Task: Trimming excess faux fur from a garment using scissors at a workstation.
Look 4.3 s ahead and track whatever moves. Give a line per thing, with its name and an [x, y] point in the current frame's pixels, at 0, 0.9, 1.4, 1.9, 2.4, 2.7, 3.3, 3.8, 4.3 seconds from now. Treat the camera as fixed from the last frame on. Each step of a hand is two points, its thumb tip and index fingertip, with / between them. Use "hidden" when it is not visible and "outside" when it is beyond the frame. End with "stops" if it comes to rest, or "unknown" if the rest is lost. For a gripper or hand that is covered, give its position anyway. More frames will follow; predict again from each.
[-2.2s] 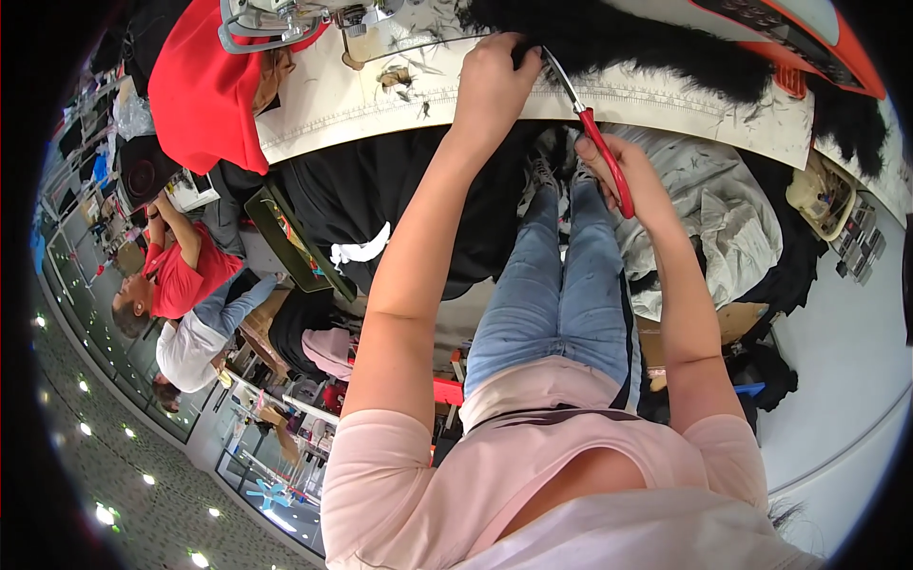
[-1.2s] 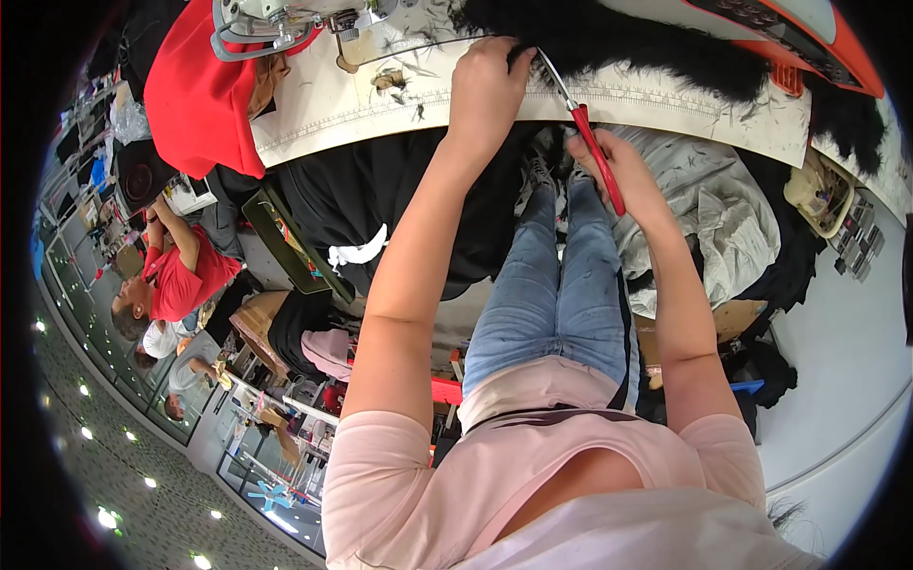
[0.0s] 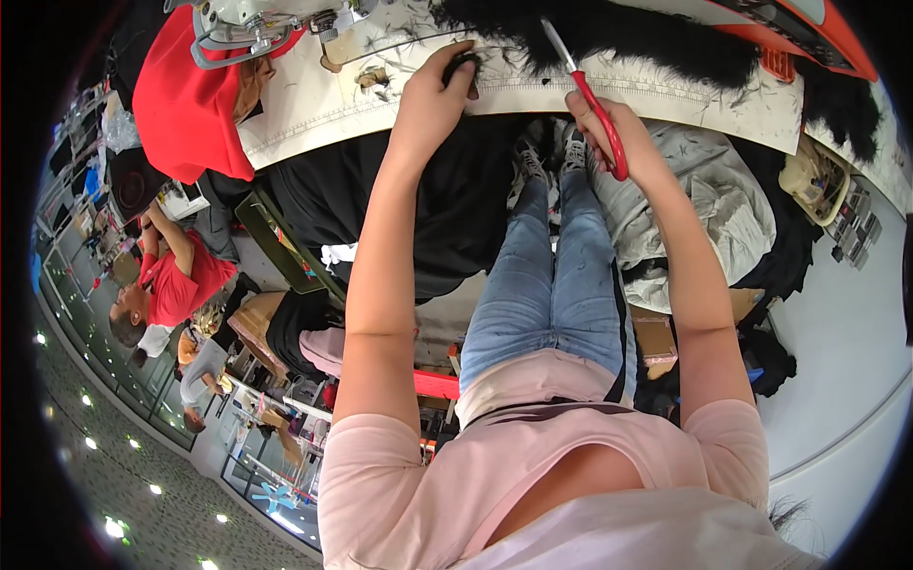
red-handled scissors: [586, 94] [682, 148] [698, 112] [708, 112] [708, 111] [771, 139] [579, 117] [575, 110] [572, 103]
black faux fur strip: [459, 68] [583, 139] [581, 104] [572, 98] [568, 94] [599, 49] [560, 31] [555, 34] hidden
left hand: [475, 69]/[472, 54] [540, 140]/[537, 124] [474, 121]/[465, 113] [469, 113]/[462, 101] [455, 107]/[451, 99] [471, 61]/[462, 53] [524, 30]/[506, 17] [518, 27]/[503, 16] unknown
right hand: [561, 101]/[578, 133] [637, 144]/[648, 142] [674, 107]/[688, 107] [685, 106]/[693, 107] [685, 105]/[694, 106] [738, 100]/[745, 116] [559, 128]/[572, 143] [549, 118]/[575, 145] [550, 113]/[569, 142]

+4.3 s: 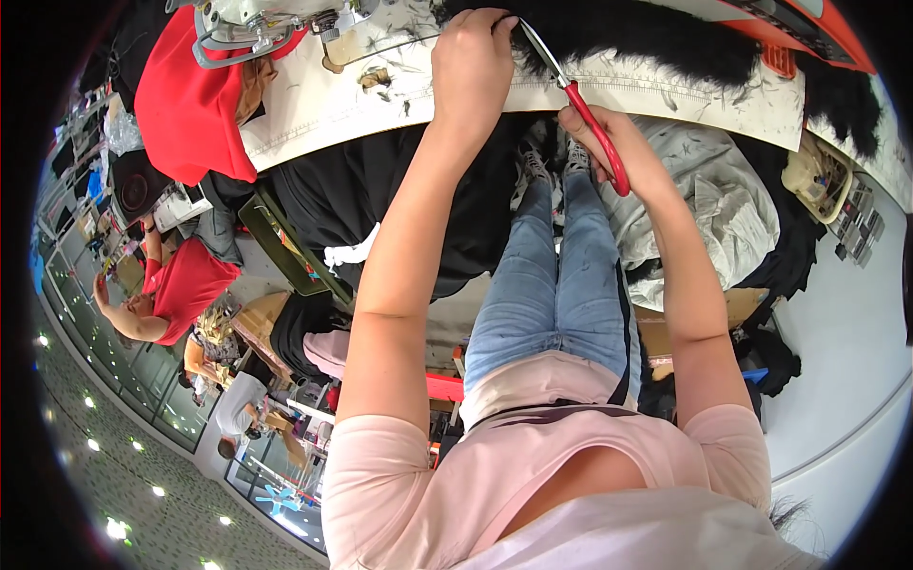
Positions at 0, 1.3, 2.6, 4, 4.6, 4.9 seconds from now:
red-handled scissors: [578, 101] [590, 119] [709, 111] [795, 111] [586, 100] [586, 100]
black faux fur strip: hidden [537, 129] [592, 97] [608, 28] [573, 30] hidden
right hand: [556, 111]/[575, 140] [547, 131]/[561, 120] [692, 120]/[706, 103] [776, 84]/[782, 86] [568, 109]/[588, 140] [568, 102]/[590, 131]

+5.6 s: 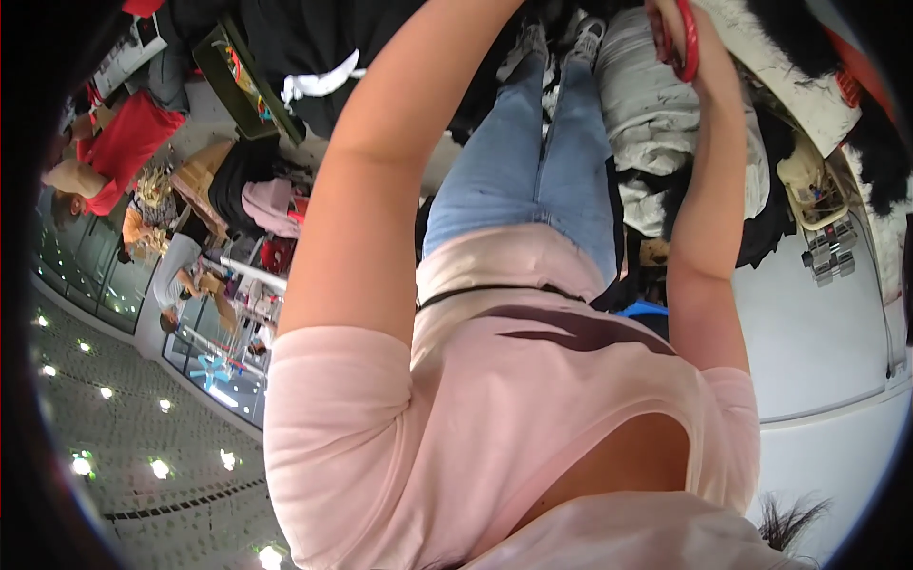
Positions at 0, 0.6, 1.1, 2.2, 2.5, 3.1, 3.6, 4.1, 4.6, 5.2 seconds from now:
red-handled scissors: [688, 31] [651, 2] outside [633, 24] [717, 88] [737, 136] [719, 151] [723, 183] [756, 213] [761, 109]
black faux fur strip: hidden outside outside outside [650, 60] [668, 83] [680, 99] [703, 134] [722, 160] [685, 41]
bundle of black faux fur strips: [792, 31] [792, 31] [792, 31] [792, 31] [792, 31] outside outside [863, 134] [868, 147] [868, 147]
left hand: outside outside outside outside [626, 66]/[657, 22] [713, 31]/outside outside [860, 144]/[874, 131] [789, 180]/[780, 169] [594, 13]/outside
right hand: outside/[650, 22] outside/[638, 32] outside/[633, 26] [605, 39]/[641, 49] [667, 66]/[684, 71] [700, 107]/[713, 120] [691, 128]/[700, 138] [705, 162]/[712, 170] [738, 183]/[744, 188] [739, 82]/[754, 96]

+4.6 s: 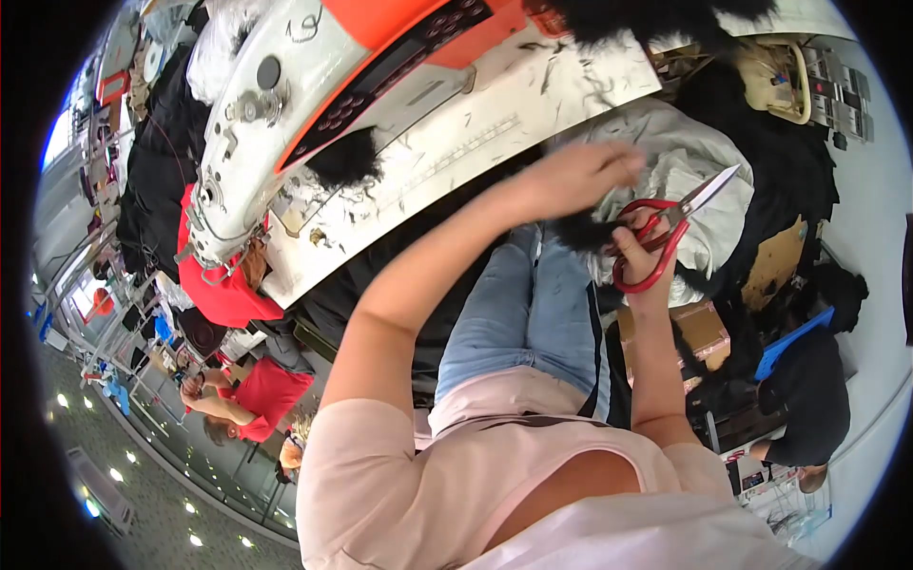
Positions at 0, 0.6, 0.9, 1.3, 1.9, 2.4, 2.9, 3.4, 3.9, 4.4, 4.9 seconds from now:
red-handled scissors: [666, 227] [572, 149] [549, 130] [568, 129] [566, 121] [560, 125] [473, 211] [438, 213] [436, 209] [432, 210] [429, 199]
black faux fur strip: [583, 231] [476, 189] [451, 182] [447, 185] [441, 186] [433, 185] [401, 140] [401, 144] [391, 149] [385, 153] [381, 233]
left hand: [636, 173]/[637, 167] [422, 237]/[419, 226] [389, 238]/[387, 231] [384, 234]/[380, 228] [373, 238]/[370, 232] [373, 231]/[366, 227] [382, 174]/[382, 170] [379, 177]/[374, 172] [374, 180]/[367, 175] [374, 184]/[365, 181] [360, 178]/[374, 183]
right hand: [614, 230]/[636, 221] [539, 156]/[560, 147] [537, 145]/[546, 130] [549, 130]/[561, 115] [544, 128]/[559, 119] [536, 129]/[551, 121] [454, 222]/[464, 219] [417, 228]/[452, 233] [416, 225]/[451, 226] [411, 224]/[450, 230] [410, 214]/[451, 218]

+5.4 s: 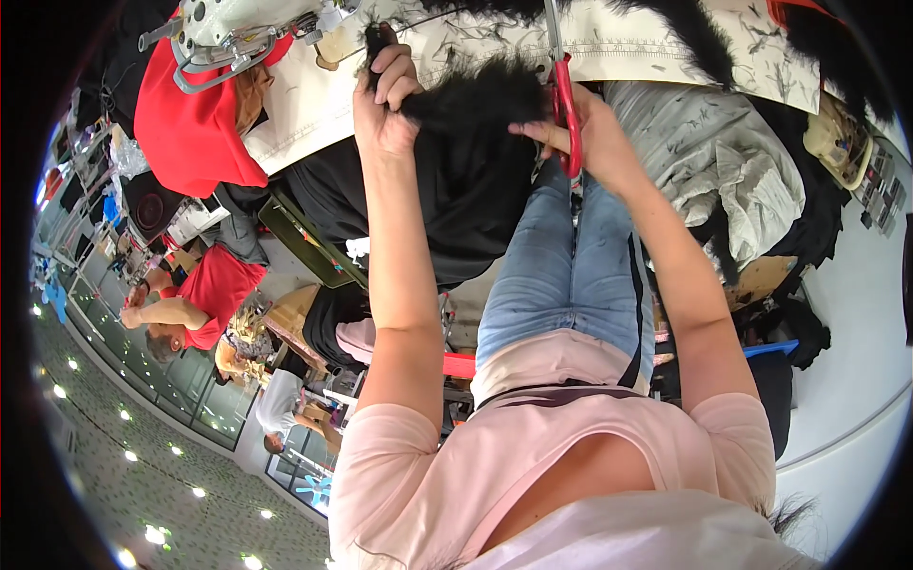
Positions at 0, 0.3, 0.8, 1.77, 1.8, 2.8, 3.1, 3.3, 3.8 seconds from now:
red-handled scissors: [564, 85] [611, 87] [641, 94] [648, 104] [651, 105] [733, 86] [727, 75] stops
black faux fur strip: [471, 100] [492, 102] [519, 112] [576, 116] [581, 115] [610, 70] [596, 67] [591, 65] [579, 65]
left hand: [371, 50]/[384, 26] [399, 57]/[398, 68] [420, 66]/[427, 82] [571, 134]/[572, 95] [571, 135]/[571, 98] [516, 109]/[515, 93] [505, 100]/[496, 90] [506, 92]/[499, 83] [491, 88]/[484, 85]
right hand: [528, 126]/[538, 103] [556, 96]/[565, 86] [583, 101]/[605, 101] [603, 130]/[623, 113] [607, 129]/[626, 114] [696, 81]/[714, 82] [694, 72]/[712, 73] [697, 66]/[718, 77] [695, 65]/[716, 77]

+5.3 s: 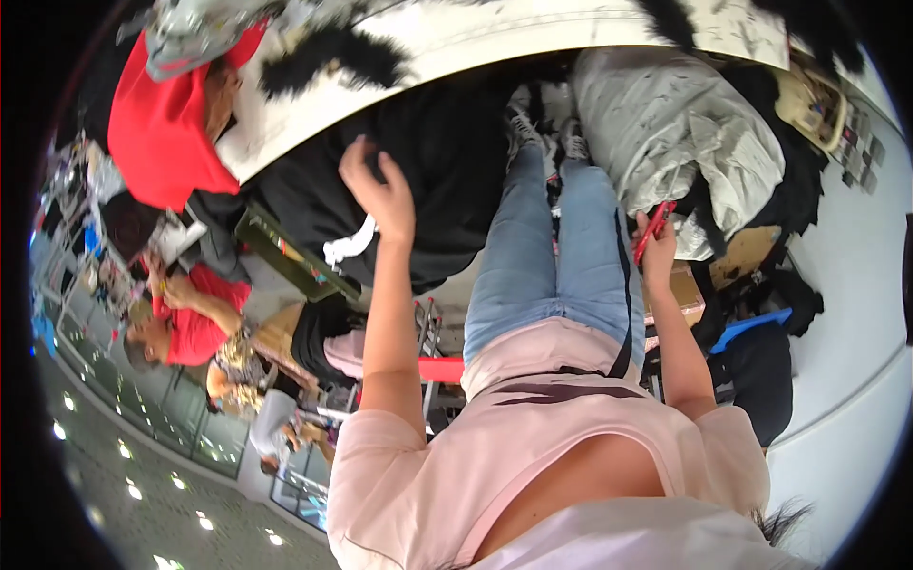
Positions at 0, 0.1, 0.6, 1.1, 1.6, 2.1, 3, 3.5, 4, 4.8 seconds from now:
red-handled scissors: [658, 222] [654, 218] [651, 235] [638, 243] [629, 232] [649, 229] [643, 211] [588, 193] [479, 198] [623, 76]
left hand: [383, 155]/[364, 139] [404, 186]/[397, 171] [519, 191]/[521, 185] [523, 216]/[523, 215] [529, 157]/[528, 150] [535, 91]/[533, 82] [544, 261]/[531, 252] [540, 250]/[535, 234] [497, 221]/[514, 203] [540, 289]/[545, 283]
right hand: [640, 215]/[646, 223] [636, 212]/[644, 220] [636, 242]/[645, 238] [636, 255]/[643, 248] [626, 245]/[634, 231] [632, 231]/[640, 223] [632, 218]/[640, 218] [587, 216]/[600, 197] [508, 219]/[507, 188] [643, 91]/[656, 83]

